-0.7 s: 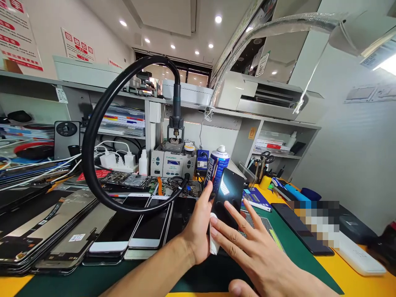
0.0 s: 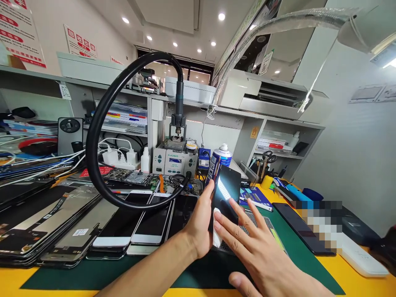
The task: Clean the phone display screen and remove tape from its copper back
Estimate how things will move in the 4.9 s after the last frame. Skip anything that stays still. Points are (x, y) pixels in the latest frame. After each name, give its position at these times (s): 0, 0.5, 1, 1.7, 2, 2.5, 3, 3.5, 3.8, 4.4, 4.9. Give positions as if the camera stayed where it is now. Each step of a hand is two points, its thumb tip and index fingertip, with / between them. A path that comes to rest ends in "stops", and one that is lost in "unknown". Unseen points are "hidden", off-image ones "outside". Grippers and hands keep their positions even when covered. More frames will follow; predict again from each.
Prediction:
black phone display screen: (226, 202) (231, 205) (234, 210) (232, 206) (234, 209) stops
small white cleaning cloth: (217, 229) (229, 236) (239, 182) (232, 228) (247, 188) (244, 216) (249, 208) (252, 196) (245, 221) (239, 247) (247, 226)
left hand: (216, 180)/(238, 191) (223, 185)/(245, 198) (224, 184)/(255, 207) (226, 187)/(245, 205) (223, 185)/(253, 211) (227, 189)/(251, 211) (224, 187)/(255, 220) (224, 185)/(254, 212) (225, 186)/(248, 200) (227, 189)/(251, 203) (228, 188)/(248, 196)
right hand: (232, 276)/(216, 225) (242, 285)/(226, 229) (246, 201)/(237, 174) (243, 274)/(229, 223) (254, 212)/(246, 184) (256, 256)/(244, 211) (260, 244)/(251, 203) (264, 227)/(252, 194) (262, 264)/(246, 218) outside/(235, 242) (263, 272)/(246, 224)

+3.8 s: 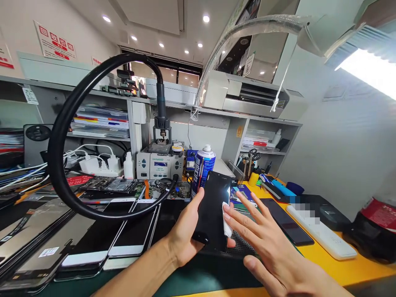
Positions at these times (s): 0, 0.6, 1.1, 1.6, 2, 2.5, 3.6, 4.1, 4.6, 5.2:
black phone display screen: (213, 210) (215, 212) (215, 210) (213, 205) (215, 209) (218, 206) (231, 185) (225, 181) (221, 181) (218, 178)
small white cleaning cloth: (226, 221) (220, 248) (228, 226) (224, 213) (226, 205) (228, 195) (235, 194) (222, 212) (237, 202) (232, 203)
left hand: (206, 188)/(229, 199) (208, 190)/(232, 202) (208, 190)/(229, 196) (204, 188)/(222, 187) (205, 190)/(231, 197) (206, 189)/(234, 198) (220, 175)/(242, 176) (214, 177)/(236, 178) (212, 173)/(241, 180) (204, 169)/(234, 173)
right hand: (242, 262)/(226, 218) outside/(215, 244) (243, 270)/(226, 224) (238, 253)/(222, 211) (247, 231)/(224, 204) (241, 208)/(227, 194) (236, 192)/(232, 194) (220, 209)/(223, 199) (235, 196)/(232, 207) (231, 199)/(229, 205)

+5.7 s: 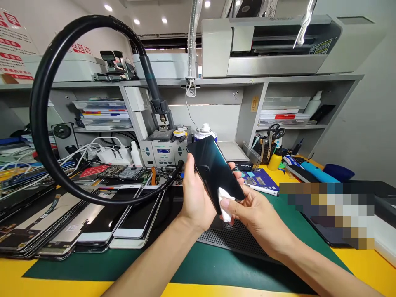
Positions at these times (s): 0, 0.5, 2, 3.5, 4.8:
small white cleaning cloth: (225, 205) (231, 192) (233, 203) (234, 209) (233, 211)
right hand: (221, 199)/(226, 200) (228, 189)/(228, 205) (232, 198)/(231, 220) (230, 202)/(229, 218) (228, 203)/(232, 228)

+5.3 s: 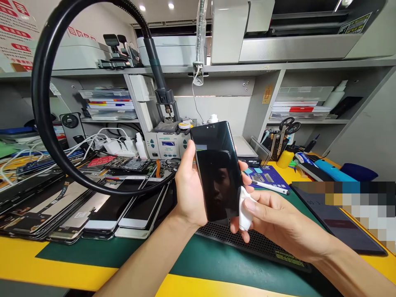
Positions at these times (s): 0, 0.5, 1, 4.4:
small white cleaning cloth: (246, 210) (245, 214) (240, 207) (259, 185)
left hand: (194, 143)/(245, 157) (197, 142)/(253, 155) (200, 144)/(250, 156) unknown
right hand: (242, 201)/(241, 222) (241, 206)/(235, 229) (237, 199)/(238, 228) (252, 175)/(239, 181)

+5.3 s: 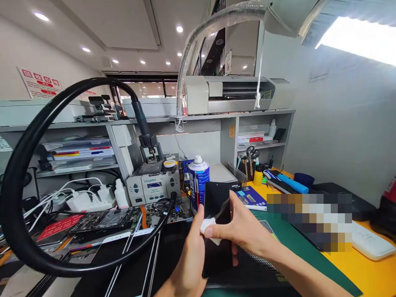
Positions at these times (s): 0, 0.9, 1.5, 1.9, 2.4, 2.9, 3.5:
black phone display screen: (218, 227) (232, 241) (223, 227) (218, 229) (215, 231) (216, 234) (203, 220)
small white cleaning cloth: (210, 229) (225, 200) (231, 191) (233, 209) (229, 208) (228, 203) (221, 226)
left hand: (206, 207)/(236, 225) (219, 221)/(248, 246) (215, 226)/(241, 250) (203, 213)/(241, 238) (203, 208)/(239, 230) (222, 218)/(237, 233) (207, 208)/(210, 204)
right hand: (206, 227)/(213, 201) (223, 198)/(221, 216) (229, 190)/(219, 215) (223, 199)/(225, 219) (228, 202)/(228, 219) (227, 197)/(230, 207) (218, 222)/(224, 234)

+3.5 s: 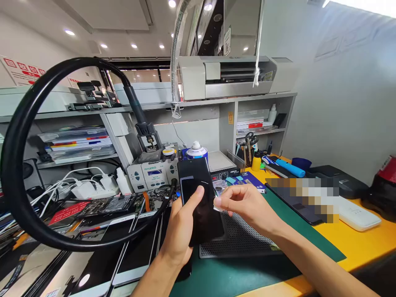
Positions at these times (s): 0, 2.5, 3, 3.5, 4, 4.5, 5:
black phone display screen: (200, 200) hidden (200, 202) (206, 209) (211, 216) (220, 224) (225, 222)
small white cleaning cloth: (218, 205) (210, 220) (214, 214) (222, 185) (228, 172) (226, 180) (213, 172)
right hand: (214, 201)/(220, 212) (209, 216)/(213, 226) (214, 212)/(217, 223) (222, 181)/(224, 189) (229, 171)/(231, 181) (226, 180)/(225, 184) (213, 172)/(214, 175)

